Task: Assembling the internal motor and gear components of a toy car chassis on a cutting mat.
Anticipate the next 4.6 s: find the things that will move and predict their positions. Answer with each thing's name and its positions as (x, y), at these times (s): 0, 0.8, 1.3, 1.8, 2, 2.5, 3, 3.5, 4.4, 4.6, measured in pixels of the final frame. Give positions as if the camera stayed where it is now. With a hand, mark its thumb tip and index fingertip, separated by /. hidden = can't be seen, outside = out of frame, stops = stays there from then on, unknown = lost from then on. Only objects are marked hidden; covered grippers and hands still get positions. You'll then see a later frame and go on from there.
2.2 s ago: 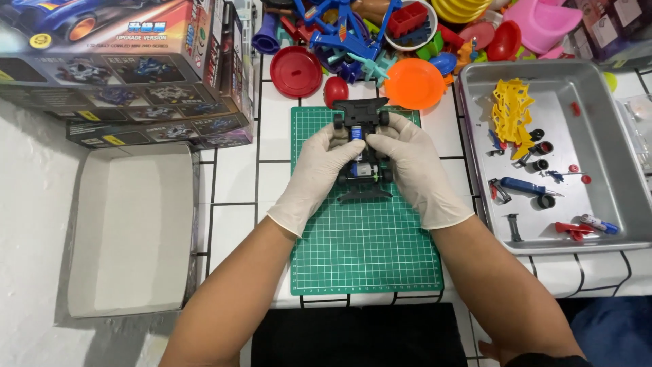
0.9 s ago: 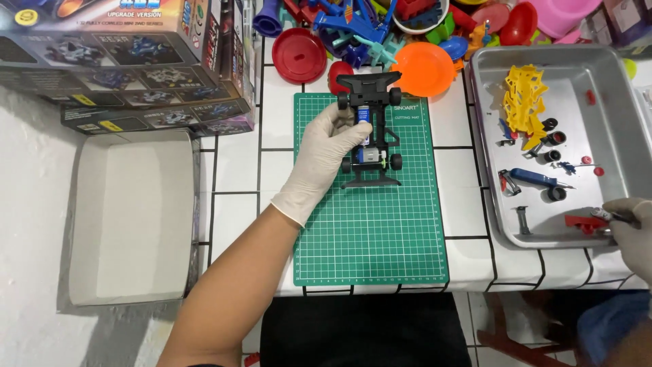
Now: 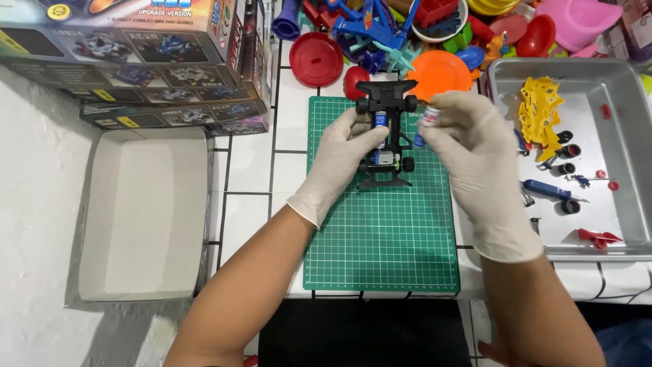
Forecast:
black toy car chassis: (386, 134) (385, 133) (383, 133) (385, 134) (386, 135) (386, 143) (392, 151) stops
blue and white AA battery: (380, 126) (381, 126) (380, 127) (381, 129) (382, 130) (381, 138) (388, 146) stops
blue and white AA battery: (425, 126) (389, 128) (386, 131) (387, 132) (390, 132) (391, 138) (397, 149) stops
left hand: (387, 130)/(387, 110) (393, 129)/(383, 112) (393, 127)/(382, 111) (393, 130)/(382, 113) (394, 132)/(384, 110) (401, 142)/(386, 118) (402, 152)/(387, 108) stops
right hand: (424, 134)/(434, 102) (390, 128)/(397, 106) (391, 133)/(396, 110) (394, 133)/(395, 108) (397, 134)/(411, 112) (388, 141)/(412, 104) (403, 127)/(409, 113) (400, 129)/(410, 120) stops

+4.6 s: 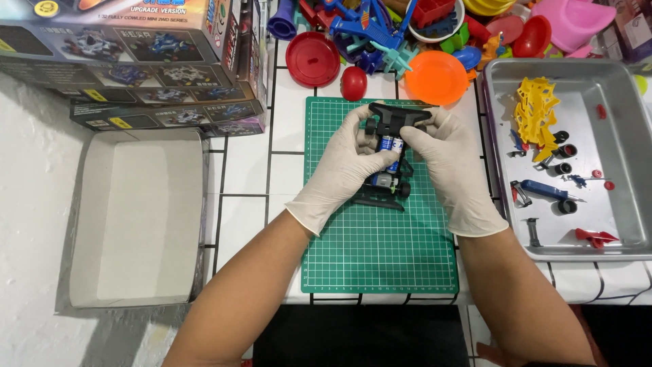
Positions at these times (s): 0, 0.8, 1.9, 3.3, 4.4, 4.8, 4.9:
black toy car chassis: (389, 155) (390, 155) (389, 153) (371, 138) (384, 144) stops
blue and white AA battery: (384, 149) (385, 149) (384, 148) (365, 132) (380, 143) stops
blue and white AA battery: (395, 153) (397, 153) (394, 152) (376, 134) (395, 136) (418, 130) (419, 133)
left hand: (400, 155)/(382, 109) (402, 158)/(384, 112) (399, 155)/(382, 108) (383, 133)/(366, 108) (387, 138)/(384, 115) (383, 135)/(379, 113) (380, 132)/(378, 114)
right hand: (397, 130)/(405, 122) (395, 127)/(404, 118) (393, 130)/(398, 119) (393, 135)/(394, 116) (390, 139)/(398, 124) (417, 127)/(411, 102) (418, 136)/(398, 119)

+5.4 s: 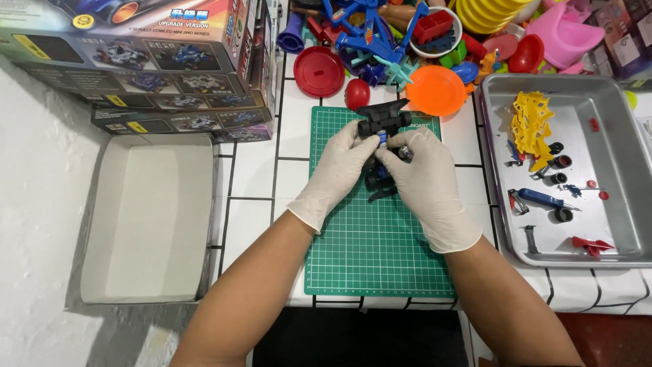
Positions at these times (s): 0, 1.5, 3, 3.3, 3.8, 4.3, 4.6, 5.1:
black toy car chassis: (386, 149) (385, 156) (380, 148) (388, 146) (390, 147) (388, 144) (387, 142) (403, 150)
blue and white AA battery: (382, 144) (595, 197) (599, 207) stops
blue and white AA battery: (404, 153) hidden (602, 222) stops
left hand: (379, 138)/(384, 127) (377, 140)/(385, 131) (380, 133)/(380, 115) (385, 137)/(388, 123) (390, 146)/(393, 129) (388, 143)/(389, 123) (382, 139)/(390, 127) (397, 153)/(408, 140)
right hand: (380, 154)/(390, 146) (606, 205)/(588, 199) (386, 149)/(391, 135) (393, 147)/(393, 140) (396, 147)/(395, 135) (442, 130)/(437, 124) (554, 142)/(547, 145) (538, 177)/(543, 174)

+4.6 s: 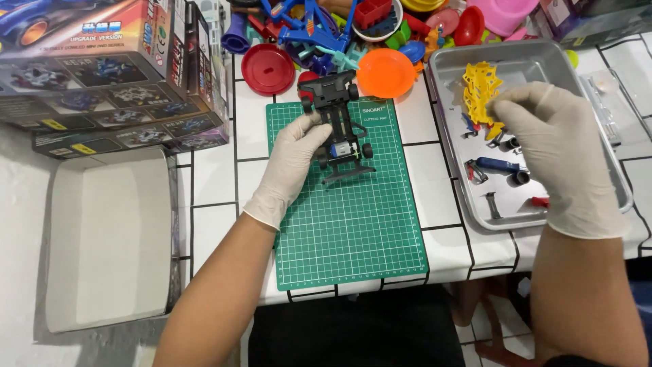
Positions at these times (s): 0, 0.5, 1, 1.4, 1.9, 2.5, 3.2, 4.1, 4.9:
black toy car chassis: (338, 127) (355, 133) (346, 129) (338, 121) (342, 121) (344, 124) (342, 122) (334, 122) (341, 132)
small black plastic clip: (495, 141) (500, 129) (504, 119) (391, 105) (359, 112) (347, 115) (343, 118) (335, 122) (341, 124)
left hand: (332, 126)/(339, 113) (348, 137)/(358, 123) (340, 134)/(348, 115) (332, 129)/(336, 106) (342, 129)/(336, 103) (342, 132)/(335, 106) (342, 129)/(337, 101) (334, 117)/(333, 108) (342, 124)/(339, 115)
right hand: (493, 106)/(488, 110) (498, 144)/(502, 140) (522, 121)/(517, 119) (409, 97)/(405, 79) (361, 113)/(364, 97) (346, 119)/(354, 104) (356, 123)/(356, 108) (340, 127)/(351, 112) (350, 127)/(354, 119)

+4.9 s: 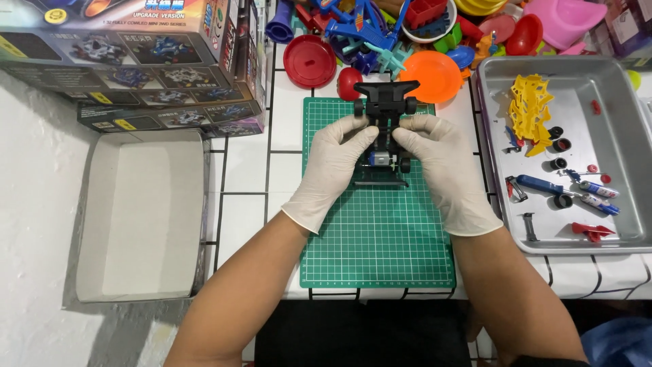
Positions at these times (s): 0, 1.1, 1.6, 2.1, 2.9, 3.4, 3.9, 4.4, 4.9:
black toy car chassis: (383, 135) (376, 166) (375, 168) (375, 165) (377, 167) (376, 164) (378, 168) (375, 158) (375, 162)
small black plastic clip: (383, 126) (375, 158) (375, 162) (374, 159) (376, 160) (376, 158) (377, 161) (374, 153) (374, 157)
left hand: (385, 126)/(382, 117) (363, 159)/(369, 148) (364, 166)/(366, 162) (353, 170)/(350, 159) (355, 157)/(351, 145) (354, 149)/(355, 133) (355, 147)/(356, 138) (350, 139)/(352, 129) (350, 138)/(352, 132)
right hand: (391, 129)/(395, 122) (383, 167)/(390, 161) (391, 168)/(392, 164) (409, 149)/(405, 141) (403, 148)/(401, 131) (407, 151)/(403, 131) (400, 153)/(397, 136) (396, 189)/(392, 170) (409, 165)/(402, 148)

